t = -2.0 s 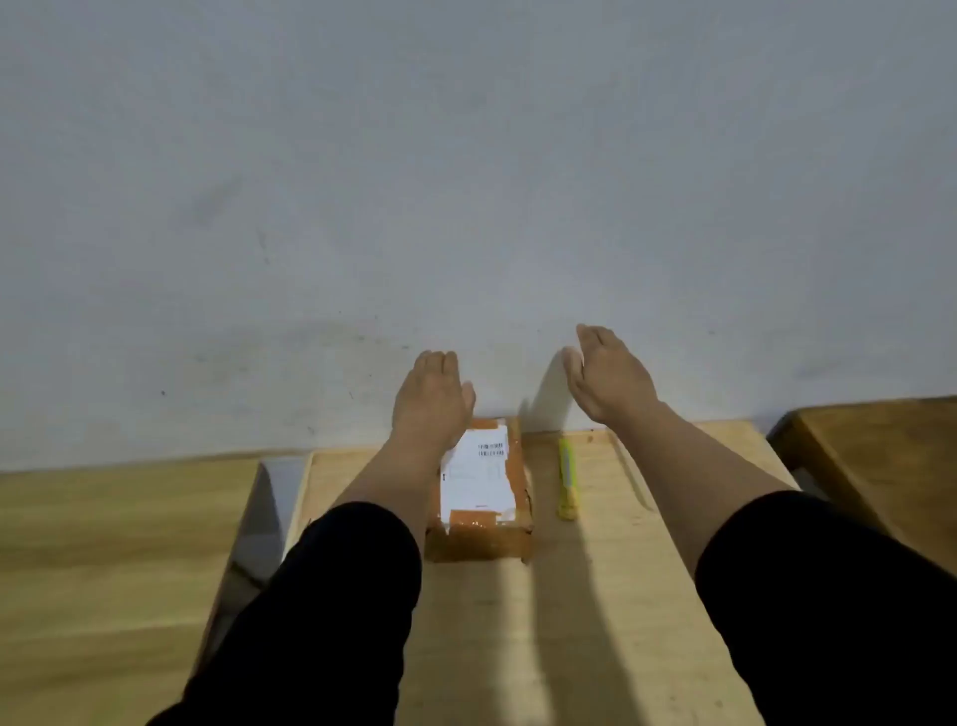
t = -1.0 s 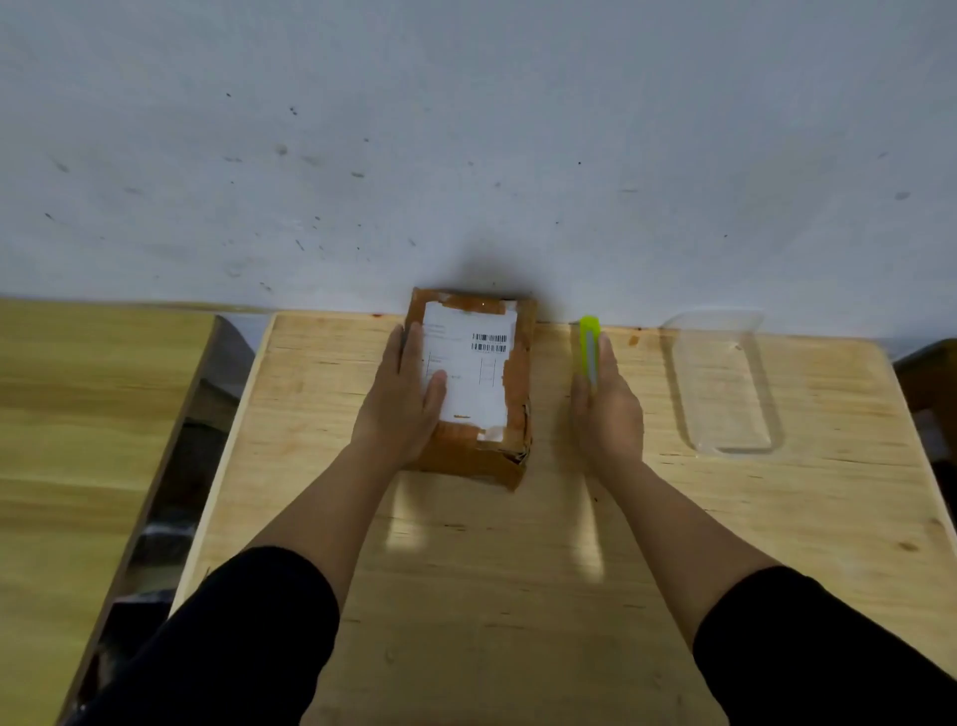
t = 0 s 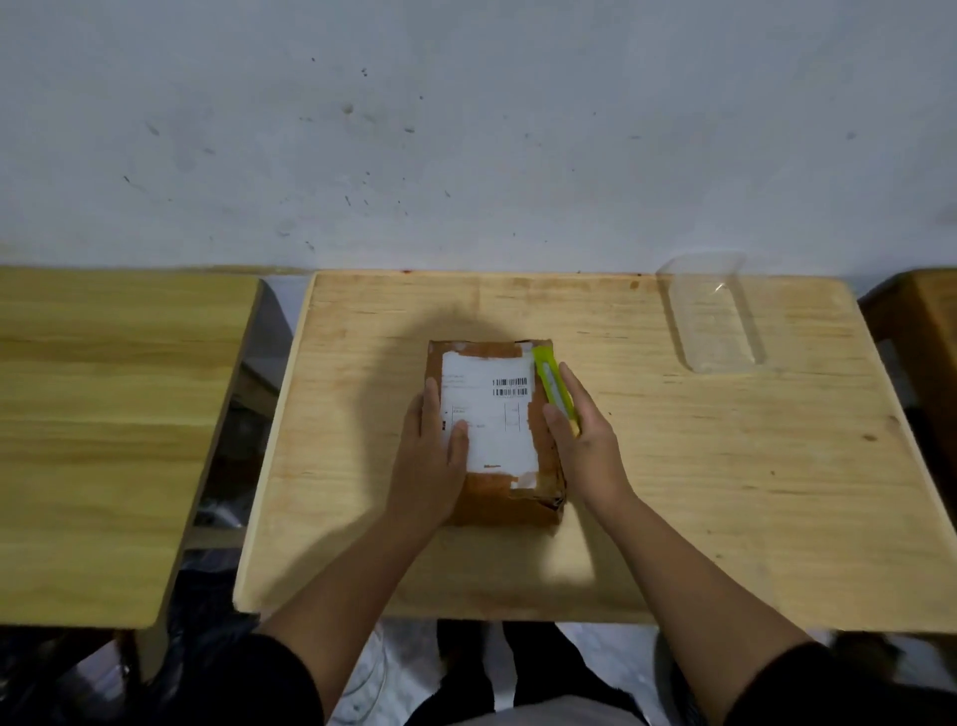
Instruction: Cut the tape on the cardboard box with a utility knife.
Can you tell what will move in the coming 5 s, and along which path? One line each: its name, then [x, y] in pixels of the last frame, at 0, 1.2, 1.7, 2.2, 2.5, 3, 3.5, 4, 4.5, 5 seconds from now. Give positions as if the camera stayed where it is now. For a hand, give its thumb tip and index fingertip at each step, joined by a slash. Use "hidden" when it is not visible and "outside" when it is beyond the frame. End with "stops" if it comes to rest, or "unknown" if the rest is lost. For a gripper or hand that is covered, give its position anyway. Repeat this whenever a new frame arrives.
brown cardboard box with white label: [493, 430] [492, 469] [503, 457] [508, 457] [509, 459] [492, 466] [484, 468] stops
yellow-green utility knife: [556, 389] [566, 442] [525, 364] [555, 360] [578, 367] [600, 438] [573, 468] [571, 492] [583, 538] [497, 540]
left hand: [460, 417]/[428, 372] [460, 444]/[428, 394] [464, 424]/[431, 379] [466, 422]/[428, 379] [467, 422]/[432, 377] [465, 425]/[436, 373] [458, 427]/[434, 377] [457, 426]/[432, 378] [459, 426]/[434, 378] [451, 429]/[437, 380]
right hand: [546, 400]/[563, 362] [571, 445]/[563, 410] [541, 363]/[509, 346] [570, 354]/[533, 345] [594, 362]/[558, 351] [607, 445]/[600, 410] [583, 473]/[583, 434] [581, 500]/[577, 459] [597, 553]/[584, 499] [522, 543]/[485, 505]

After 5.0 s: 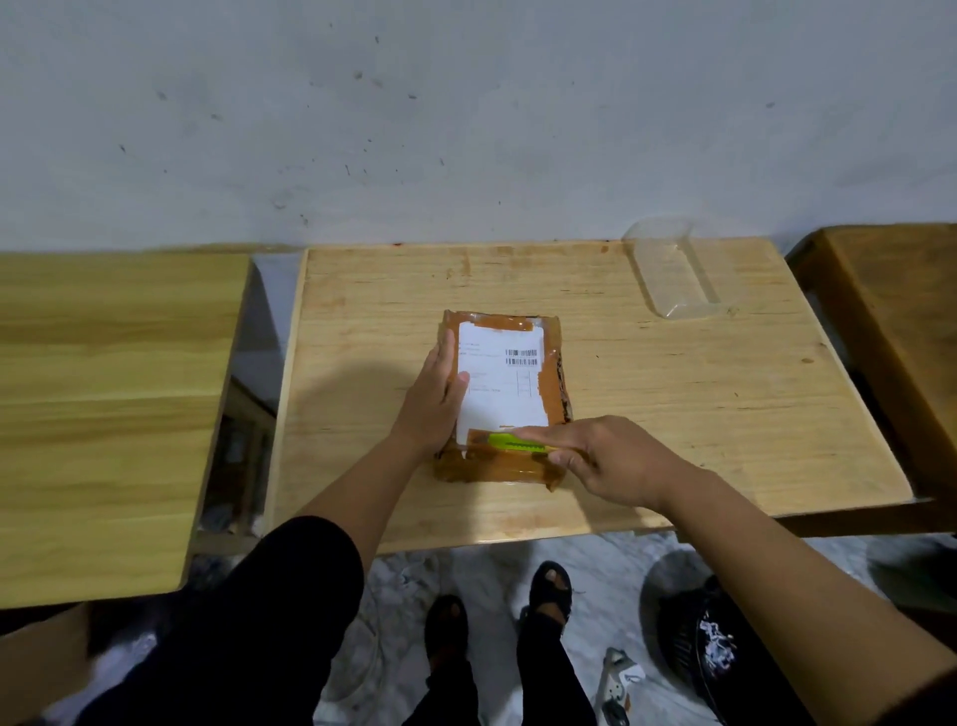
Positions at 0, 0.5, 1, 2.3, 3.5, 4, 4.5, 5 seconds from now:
yellow-green utility knife: [526, 445] [513, 439] [515, 440] [508, 451] [525, 468] [517, 448] [527, 436] [518, 434]
right hand: [547, 449]/[510, 420] [537, 441]/[496, 422] [538, 440]/[496, 423] [552, 459]/[499, 434] [555, 483]/[524, 447] [540, 453]/[500, 429] [553, 433]/[513, 418] [538, 431]/[501, 418]

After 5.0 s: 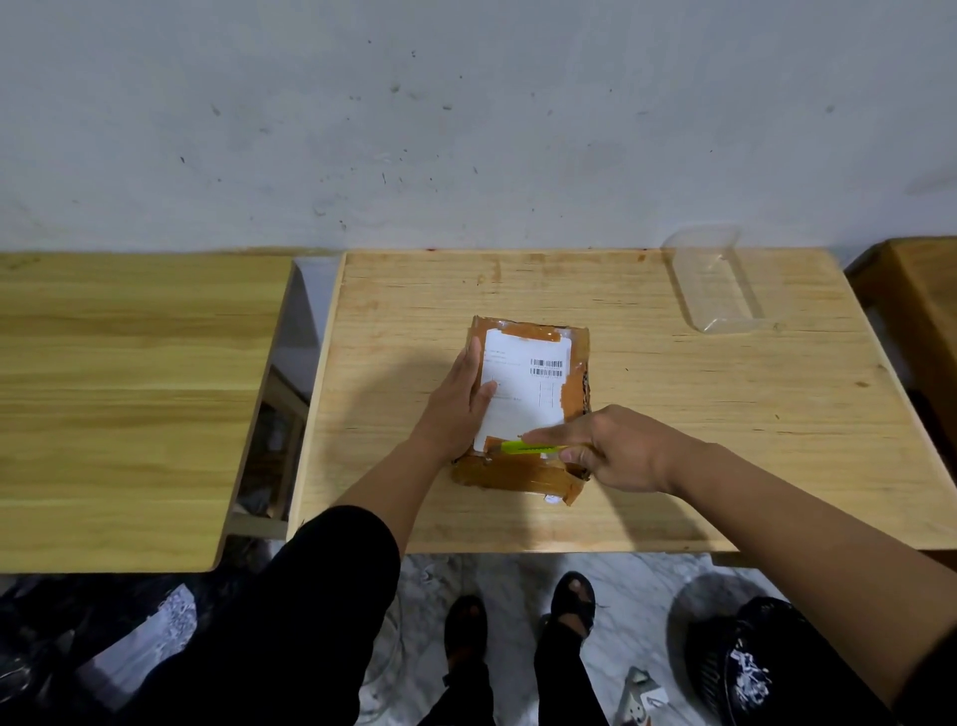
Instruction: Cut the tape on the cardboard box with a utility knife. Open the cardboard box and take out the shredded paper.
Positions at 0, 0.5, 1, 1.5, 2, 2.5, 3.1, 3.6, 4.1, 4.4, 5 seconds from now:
yellow-green utility knife: [535, 448] [535, 445] [558, 448] [608, 403] [594, 417] [597, 437] [629, 335] [617, 281] [628, 271] [628, 287] [628, 287]
left hand: [491, 379]/[474, 333] [493, 381]/[475, 332] [494, 381]/[474, 331] [497, 378]/[480, 331] [498, 378]/[482, 331] [497, 377]/[479, 335] [496, 375]/[478, 333] [498, 374]/[481, 334] [496, 377]/[480, 338] [507, 435]/[479, 369] [509, 416]/[464, 355]
right hand: [556, 447]/[519, 430] [555, 439]/[516, 425] [585, 449]/[541, 435] [618, 407]/[599, 382] [600, 431]/[590, 384] [600, 447]/[601, 398] [644, 340]/[642, 325] [635, 272]/[630, 268] [618, 280]/[611, 268] [565, 333]/[553, 322] [585, 452]/[626, 412]

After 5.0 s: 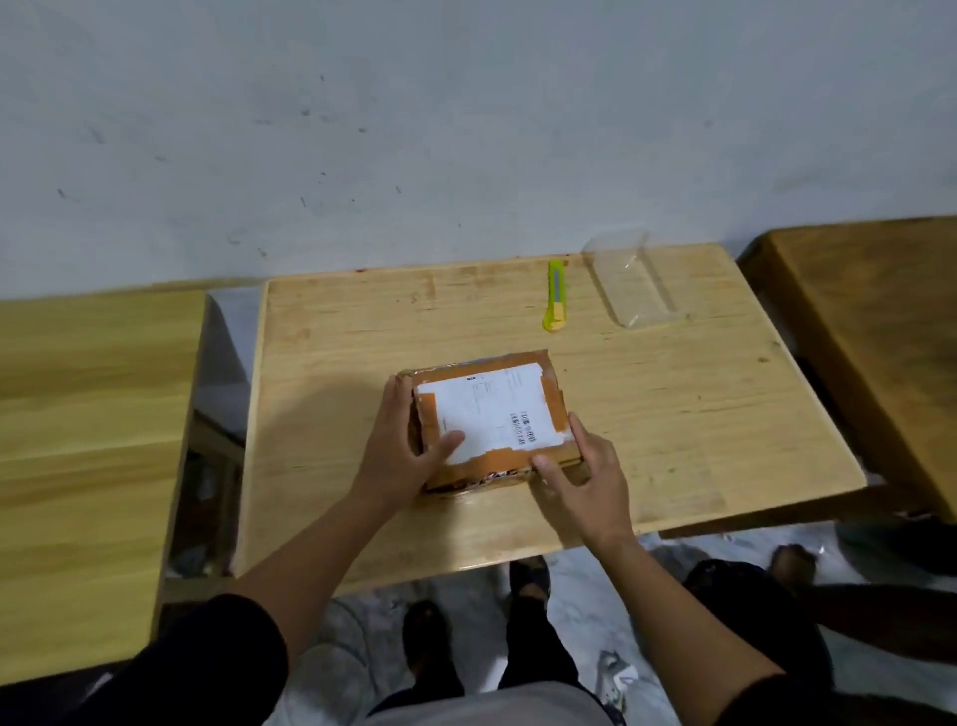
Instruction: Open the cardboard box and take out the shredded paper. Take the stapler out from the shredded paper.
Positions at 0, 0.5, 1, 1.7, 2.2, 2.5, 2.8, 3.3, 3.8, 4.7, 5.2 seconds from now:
brown cardboard box with white label: [490, 422] [487, 427] [499, 387] [491, 417] stops
bunch of white shredded paper: hidden [495, 428] [495, 428] [486, 430] [487, 411] [492, 393] [503, 380] [609, 366] [698, 399] [707, 407] [707, 407]
left hand: [461, 431]/[409, 376] [466, 475]/[407, 380] [494, 443]/[454, 359] [496, 440]/[458, 374] [494, 424]/[471, 357] [493, 421]/[468, 345] [501, 412]/[483, 324] [581, 406]/[589, 299] [700, 414]/[675, 351] [668, 361]/[644, 329] [507, 403]/[483, 375]
right hand: [538, 456]/[571, 412] [553, 391]/[569, 370] [517, 377]/[518, 329] [515, 434]/[482, 367] [513, 440]/[484, 366] [521, 430]/[493, 345] [525, 420]/[514, 324] [633, 412]/[626, 309] [718, 430]/[711, 359] [733, 356]/[731, 329] [587, 381]/[581, 344]

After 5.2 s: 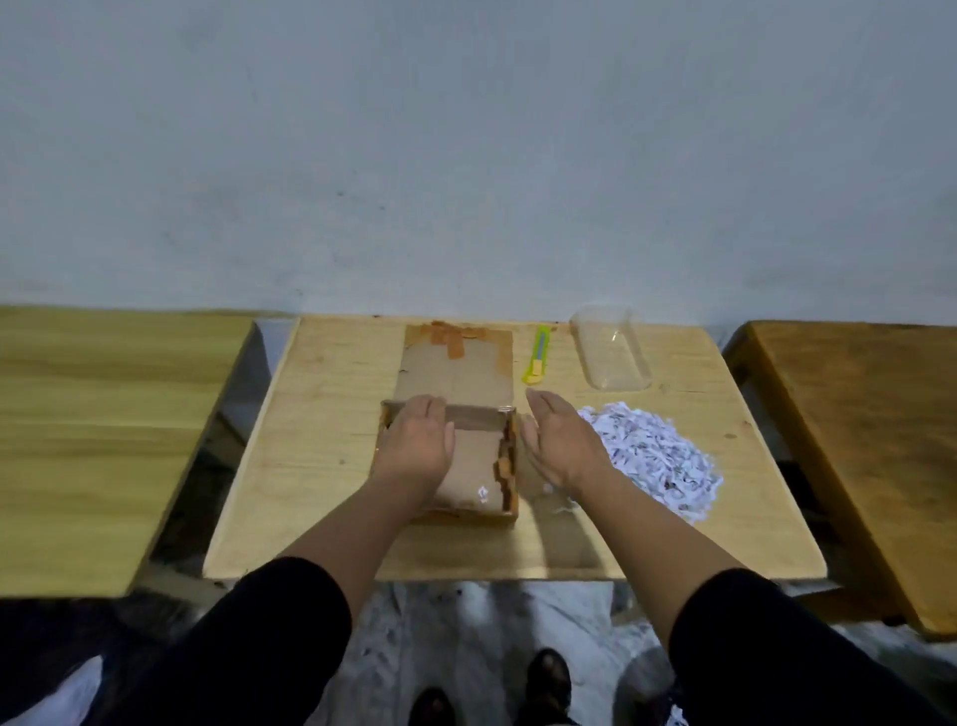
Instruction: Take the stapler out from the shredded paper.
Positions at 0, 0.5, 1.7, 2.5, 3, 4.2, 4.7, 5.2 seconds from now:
bunch of white shredded paper: [652, 458] [652, 458] [652, 458] [652, 458] [652, 458] [636, 461] [628, 461] [628, 461]
left hand: [455, 425]/[441, 401] [382, 461]/[381, 429] [378, 464]/[370, 431] [379, 464]/[370, 431] [379, 464]/[369, 431] [609, 457]/[612, 439] [603, 458]/[585, 452] [642, 454]/[632, 448]
right hand: [524, 416]/[529, 387] [429, 479]/[413, 439] [492, 495]/[411, 456] [431, 494]/[409, 494] [424, 465]/[416, 464] [656, 450]/[646, 433] [682, 445]/[675, 446] [663, 454]/[651, 443]

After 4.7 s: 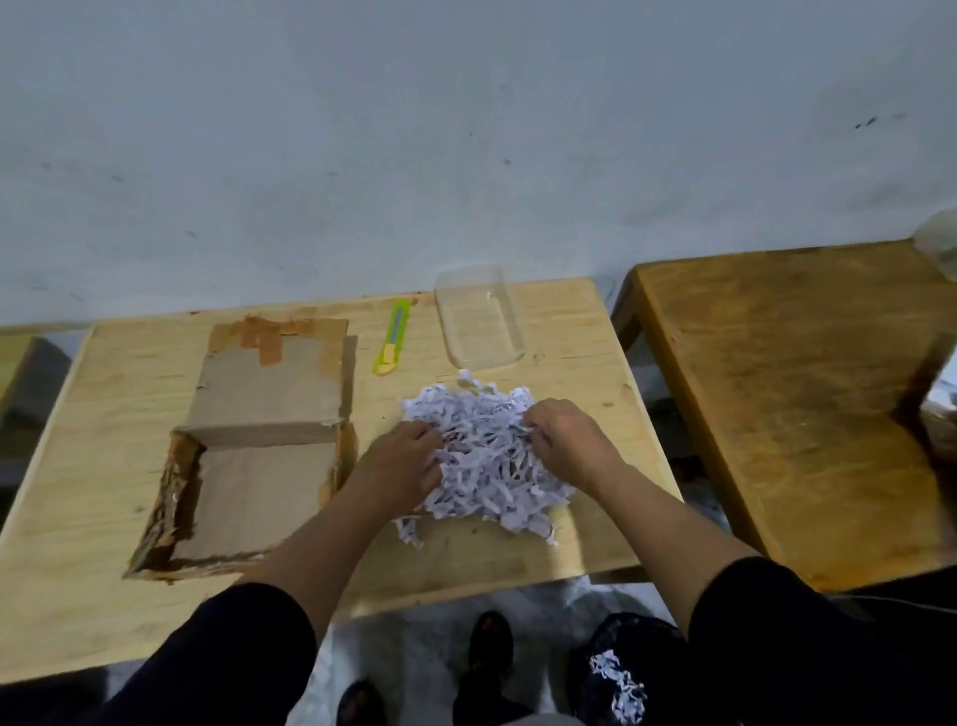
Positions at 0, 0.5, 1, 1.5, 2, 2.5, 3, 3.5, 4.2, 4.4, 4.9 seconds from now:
tan and green stapler: hidden hidden hidden [502, 452] [500, 459] [494, 458] [521, 432] [561, 346] [565, 305] stops
left hand: [442, 463]/[434, 453] [487, 453]/[485, 441] [494, 432]/[498, 428] [453, 429]/[465, 414] [487, 475]/[497, 415] [478, 466]/[495, 417] [482, 464]/[491, 413] [483, 461]/[492, 402] stops
right hand: [538, 432]/[533, 432] [506, 451]/[501, 436] [523, 424]/[518, 421] [552, 437]/[539, 427] [512, 471]/[536, 442] [514, 491]/[524, 462] [549, 448]/[563, 423] [578, 359]/[595, 351] [570, 327]/[585, 315] [575, 333]/[592, 322] [537, 425]/[543, 423]

